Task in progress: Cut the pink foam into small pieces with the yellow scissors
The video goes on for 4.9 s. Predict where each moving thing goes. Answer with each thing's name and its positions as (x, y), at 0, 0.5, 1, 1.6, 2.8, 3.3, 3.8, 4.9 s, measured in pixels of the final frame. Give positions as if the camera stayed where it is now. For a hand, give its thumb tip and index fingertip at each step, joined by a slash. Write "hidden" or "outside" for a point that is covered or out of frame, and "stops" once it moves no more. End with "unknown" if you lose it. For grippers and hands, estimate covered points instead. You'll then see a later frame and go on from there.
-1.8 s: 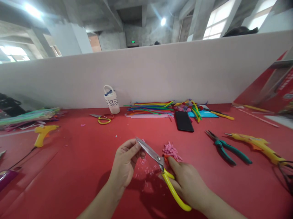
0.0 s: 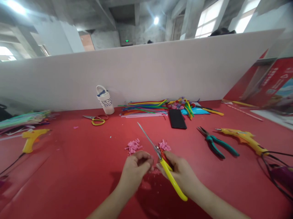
large yellow-handled scissors: (162, 161) (156, 164) (156, 165) (156, 165) (168, 155) (165, 157) (165, 156) (155, 167)
small pink foam piece: (152, 163) (132, 141) (132, 140) (131, 140) (151, 160) (157, 169) (157, 166) (131, 141)
left hand: (152, 160)/(152, 162) (133, 144)/(134, 145) (133, 144)/(135, 146) (133, 144)/(135, 146) (151, 161)/(152, 162) (158, 173)/(160, 175) (158, 170)/(157, 169) (132, 145)/(133, 143)
right hand: (158, 166)/(165, 167) (157, 169)/(162, 166) (156, 168)/(162, 165) (156, 168)/(162, 166) (159, 159)/(161, 162) (156, 166)/(158, 168) (158, 166)/(162, 167) (153, 170)/(160, 166)

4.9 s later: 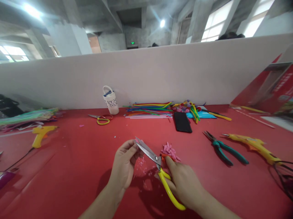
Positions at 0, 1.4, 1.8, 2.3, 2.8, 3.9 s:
large yellow-handled scissors: (160, 169) (160, 169) (173, 161) (174, 155) (173, 157) (160, 169)
small pink foam piece: (137, 142) (137, 143) (151, 153) (163, 167) (163, 168) (136, 141)
left hand: (138, 145)/(139, 144) (138, 145)/(139, 144) (152, 156)/(153, 157) (163, 168)/(163, 168) (163, 169)/(164, 172) (137, 145)/(140, 146)
right hand: (158, 172)/(165, 169) (158, 173)/(165, 171) (163, 164)/(167, 168) (164, 164)/(166, 166) (163, 163)/(165, 166) (159, 172)/(165, 169)

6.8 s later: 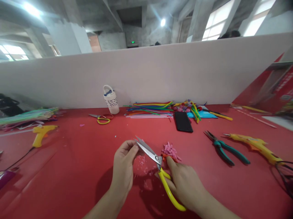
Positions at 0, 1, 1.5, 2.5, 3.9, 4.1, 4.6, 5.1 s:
large yellow-handled scissors: (161, 168) (160, 169) (163, 167) (174, 155) (175, 144) (172, 146) (161, 148) (163, 159)
small pink foam piece: (138, 141) (136, 142) (139, 144) (165, 168) hidden hidden hidden hidden
small pink foam piece: hidden hidden hidden hidden hidden hidden (158, 157) (160, 166)
left hand: (138, 146)/(140, 146) (136, 145)/(138, 144) (138, 145)/(139, 146) (165, 165)/(168, 174) unknown
right hand: (159, 171)/(167, 169) (160, 172)/(165, 168) (160, 170)/(167, 172) (165, 165)/(168, 169) (173, 151)/(175, 154) (171, 155)/(174, 157) (162, 157)/(165, 158) (164, 167)/(169, 167)

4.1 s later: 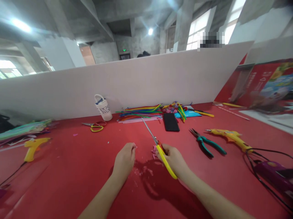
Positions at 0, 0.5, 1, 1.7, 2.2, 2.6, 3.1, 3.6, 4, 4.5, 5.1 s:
large yellow-handled scissors: (158, 146) (147, 148) (150, 159) (147, 159) (150, 163) (151, 167) stops
small pink foam piece: hidden (145, 157) (147, 165) (145, 164) (131, 148) (127, 145) stops
left hand: (135, 150)/(137, 151) (146, 159)/(144, 156) (146, 167)/(150, 165) (146, 168)/(150, 166) (133, 152)/(131, 152) (129, 150)/(129, 149) (128, 149)/(128, 146) stops
right hand: (157, 154)/(159, 156) (148, 157)/(151, 157) (151, 166)/(155, 165) (149, 164)/(154, 165) (149, 169)/(155, 166) (150, 170)/(154, 166) (149, 173)/(155, 168) (150, 173)/(155, 168) (151, 171)/(155, 167) (150, 173)/(155, 169) (149, 173)/(155, 169)

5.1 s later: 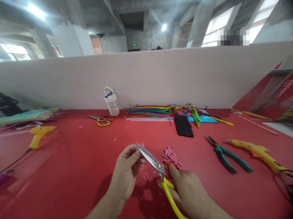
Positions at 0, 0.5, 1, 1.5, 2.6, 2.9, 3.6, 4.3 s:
large yellow-handled scissors: (163, 177) (163, 177) (173, 166) (175, 167) (160, 175) (160, 175) (160, 176) (165, 175)
small pink foam piece: (139, 147) (139, 146) (156, 160) (167, 174) (137, 147) stops
left hand: (141, 151)/(140, 148) (140, 151)/(140, 148) (155, 164)/(153, 158) (168, 178)/(165, 175) (138, 152)/(138, 154) (138, 152)/(138, 154) (137, 151)/(138, 151) (138, 149)/(139, 150)
right hand: (162, 181)/(168, 178) (164, 179)/(169, 177) (166, 171)/(172, 175) (166, 175)/(171, 177) (163, 179)/(166, 171) (163, 179)/(166, 173) (164, 180)/(166, 175) (162, 178)/(166, 174)

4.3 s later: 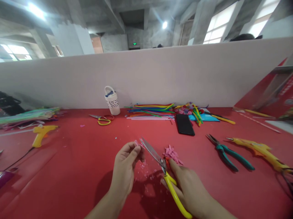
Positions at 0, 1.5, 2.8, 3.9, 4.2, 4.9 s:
large yellow-handled scissors: (166, 173) (173, 169) (170, 166) (164, 175) (164, 174) (166, 176)
small pink foam piece: (137, 144) (145, 147) (152, 155) (138, 143) (137, 144) (140, 145)
left hand: (139, 148)/(140, 148) (148, 154)/(148, 156) (154, 158)/(153, 159) (140, 149)/(142, 148) (140, 149)/(141, 148) (143, 149)/(145, 149)
right hand: (163, 176)/(167, 172) (166, 172)/(173, 177) (165, 174)/(174, 176) (167, 178)/(170, 175) (167, 177)/(170, 176) (163, 180)/(169, 178)

